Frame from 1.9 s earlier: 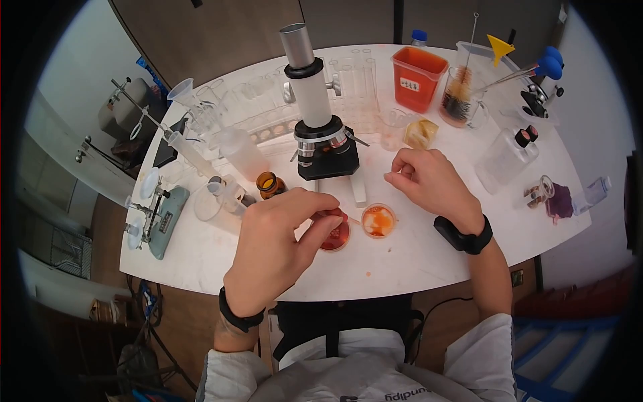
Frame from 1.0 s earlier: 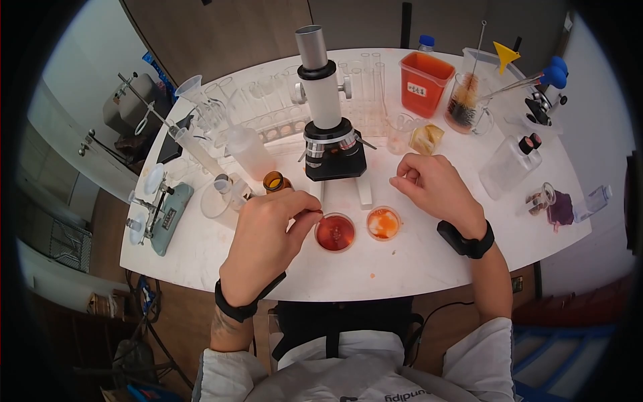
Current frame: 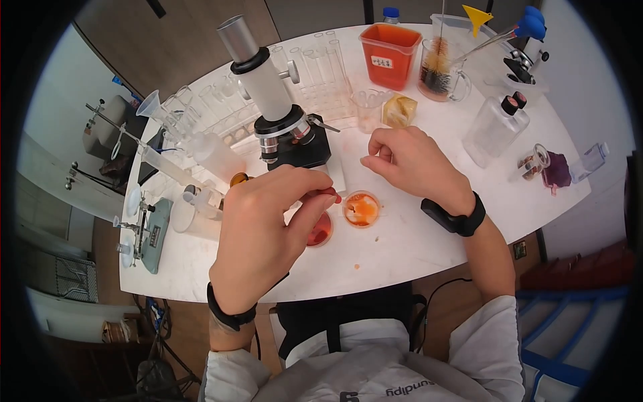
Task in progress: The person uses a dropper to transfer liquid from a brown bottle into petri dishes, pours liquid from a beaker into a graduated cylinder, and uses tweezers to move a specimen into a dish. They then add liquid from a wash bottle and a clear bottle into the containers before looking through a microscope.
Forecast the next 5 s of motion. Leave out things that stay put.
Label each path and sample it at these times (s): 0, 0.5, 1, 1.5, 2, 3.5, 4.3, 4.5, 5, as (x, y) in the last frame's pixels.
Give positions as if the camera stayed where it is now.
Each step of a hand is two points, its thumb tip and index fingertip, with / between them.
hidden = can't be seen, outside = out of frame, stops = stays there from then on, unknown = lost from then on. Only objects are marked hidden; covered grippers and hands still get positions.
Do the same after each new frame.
glass dropper with red rubber bulb: (339, 199) (347, 194) (340, 196) (291, 217) (288, 221) (203, 169) (208, 171) (220, 188) (291, 208)
left hand: (327, 200)/(323, 187) (337, 192)/(334, 181) (326, 202)/(326, 187) (282, 222)/(279, 210) (275, 215)/(272, 209) (184, 164)/(183, 157) (188, 169)/(185, 161) (203, 189)/(196, 176) (280, 209)/(277, 198)

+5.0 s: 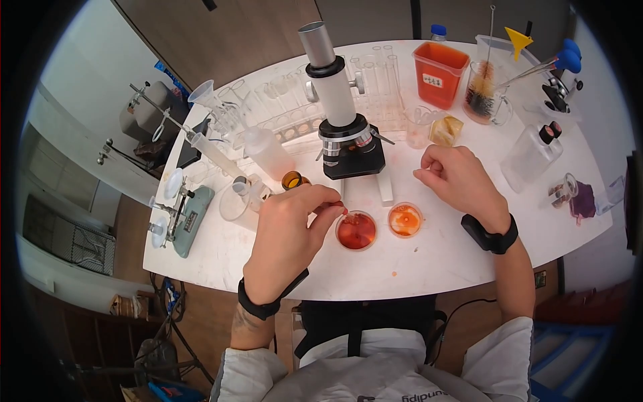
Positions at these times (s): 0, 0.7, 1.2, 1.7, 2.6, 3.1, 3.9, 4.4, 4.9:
glass dropper with red rubber bulb: (346, 210) (344, 209) (314, 200) (265, 169) (271, 171) (344, 214) (344, 217) (340, 215) (265, 166)
left hand: (336, 210)/(333, 200) (333, 207)/(331, 198) (301, 197)/(296, 185) (247, 162)/(244, 157) (253, 171)/(248, 161) (338, 217)/(334, 206) (335, 212)/(333, 204) (331, 214)/(327, 199) (247, 162)/(244, 152)

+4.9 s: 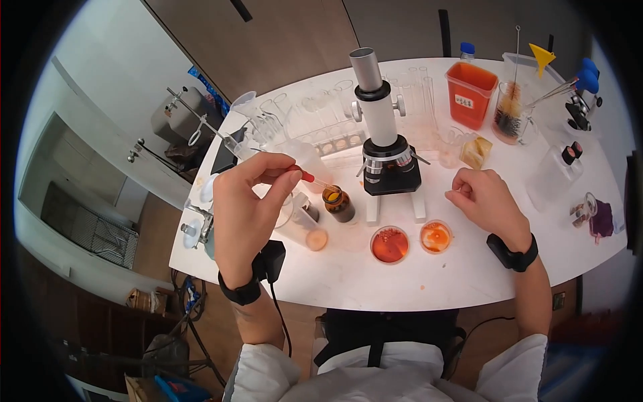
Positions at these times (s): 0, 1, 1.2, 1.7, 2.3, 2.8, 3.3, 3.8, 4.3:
glass dropper with red rubber bulb: (312, 180) (314, 188) (314, 180) (380, 233) (378, 233) (377, 235) (309, 184) (314, 181) (312, 180)
left hand: (295, 175)/(292, 165) (301, 178)/(298, 173) (298, 179)/(296, 169) (373, 236)/(370, 225) (371, 233)/(370, 226) (367, 232)/(366, 221) (291, 179)/(288, 169) (299, 174)/(294, 169) (296, 173)/(293, 168)

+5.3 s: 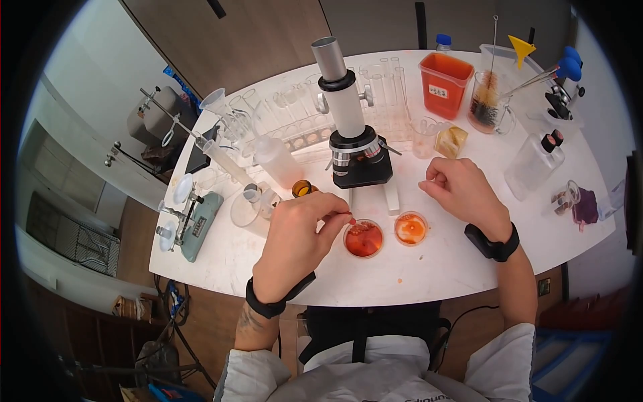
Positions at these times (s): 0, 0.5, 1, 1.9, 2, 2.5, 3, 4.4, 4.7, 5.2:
glass dropper with red rubber bulb: (354, 221) (353, 219) (302, 199) (281, 180) (282, 180) (332, 222) (346, 229) (272, 176) (278, 178) (279, 182)
left hand: (347, 217)/(344, 213) (345, 217)/(342, 210) (284, 196)/(280, 185) (266, 171)/(263, 167) (265, 171)/(262, 167) (320, 220)/(318, 209) (339, 227)/(336, 221) (253, 171)/(249, 164) (262, 172)/(260, 167) (263, 173)/(259, 169)

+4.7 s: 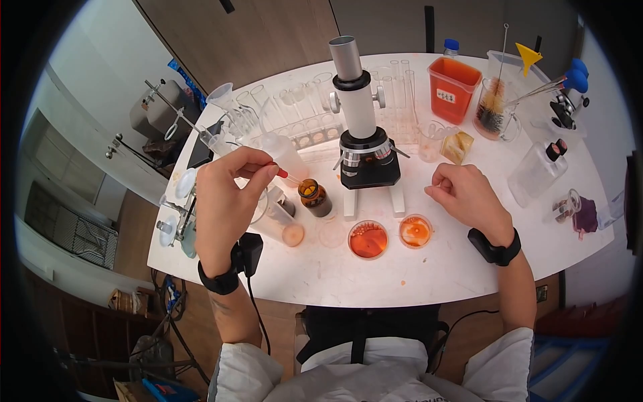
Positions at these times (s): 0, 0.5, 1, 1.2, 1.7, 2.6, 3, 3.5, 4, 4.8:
glass dropper with red rubber bulb: (286, 176) (287, 180) (349, 218) (362, 222) (359, 221) (296, 187) (283, 174) (287, 178) (327, 206) (351, 229)
left hand: (271, 170)/(268, 164) (271, 170)/(268, 166) (337, 218)/(333, 207) (355, 222)/(351, 214) (352, 217)/(348, 213) (279, 183)/(275, 172) (266, 167)/(263, 162) (270, 168)/(268, 164) (311, 207)/(307, 194) (345, 226)/(342, 219)

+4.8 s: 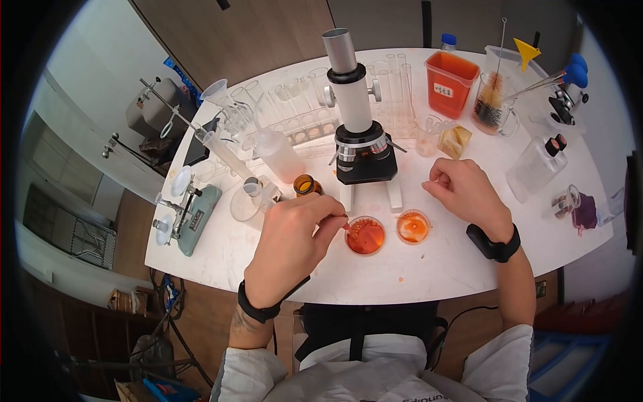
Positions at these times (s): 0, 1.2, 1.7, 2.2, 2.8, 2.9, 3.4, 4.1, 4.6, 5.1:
glass dropper with red rubber bulb: (347, 225) (277, 168) (279, 171) (345, 213) (353, 215) (352, 215) (345, 212) (279, 170) (285, 173) (346, 222)
left hand: (341, 222)/(338, 215) (260, 160)/(256, 157) (261, 163)/(258, 160) (335, 213)/(330, 201) (344, 210)/(341, 206) (343, 209)/(340, 205) (334, 208)/(332, 199) (262, 164)/(259, 161) (269, 166)/(265, 161) (338, 222)/(334, 212)

